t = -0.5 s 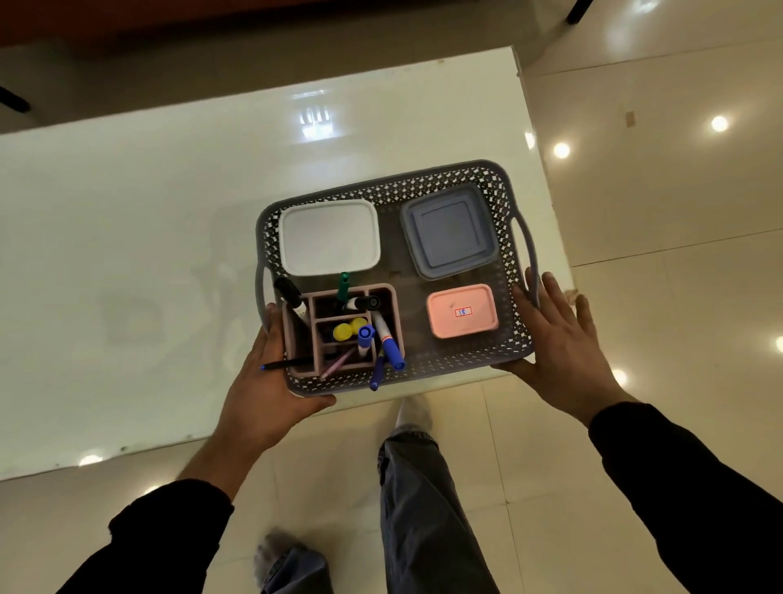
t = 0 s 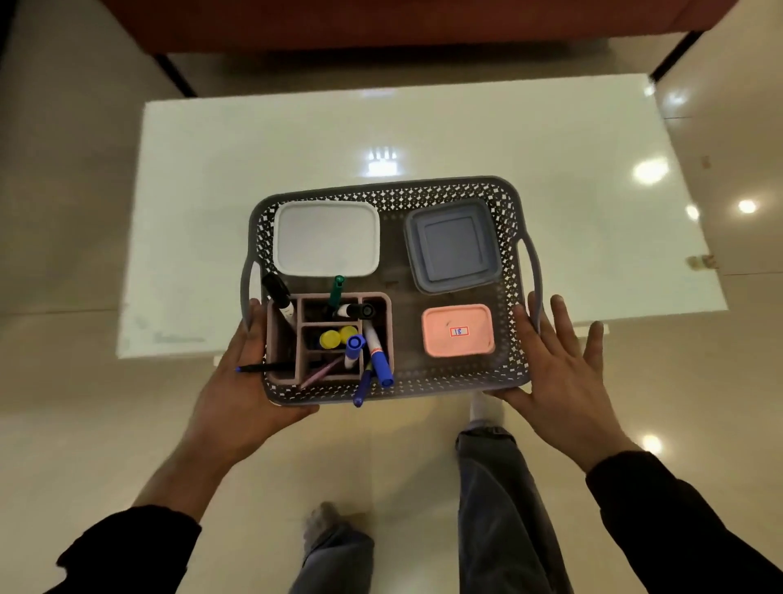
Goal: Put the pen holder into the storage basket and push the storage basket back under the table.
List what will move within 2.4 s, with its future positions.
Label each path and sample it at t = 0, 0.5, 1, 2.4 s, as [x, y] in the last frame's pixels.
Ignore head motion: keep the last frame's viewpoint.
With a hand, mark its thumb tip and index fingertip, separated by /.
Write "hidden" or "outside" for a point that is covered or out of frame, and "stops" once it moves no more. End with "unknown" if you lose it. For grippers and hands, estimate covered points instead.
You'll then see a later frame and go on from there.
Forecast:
gray perforated storage basket: [390, 290] [233, 471] [295, 405] [306, 336]
left hand: [311, 409]/[269, 320] [163, 593]/[126, 489] [250, 478]/[233, 410] [282, 390]/[251, 362]
right hand: [476, 382]/[509, 312] [314, 537]/[351, 465] [346, 451]/[372, 404] [347, 381]/[348, 350]

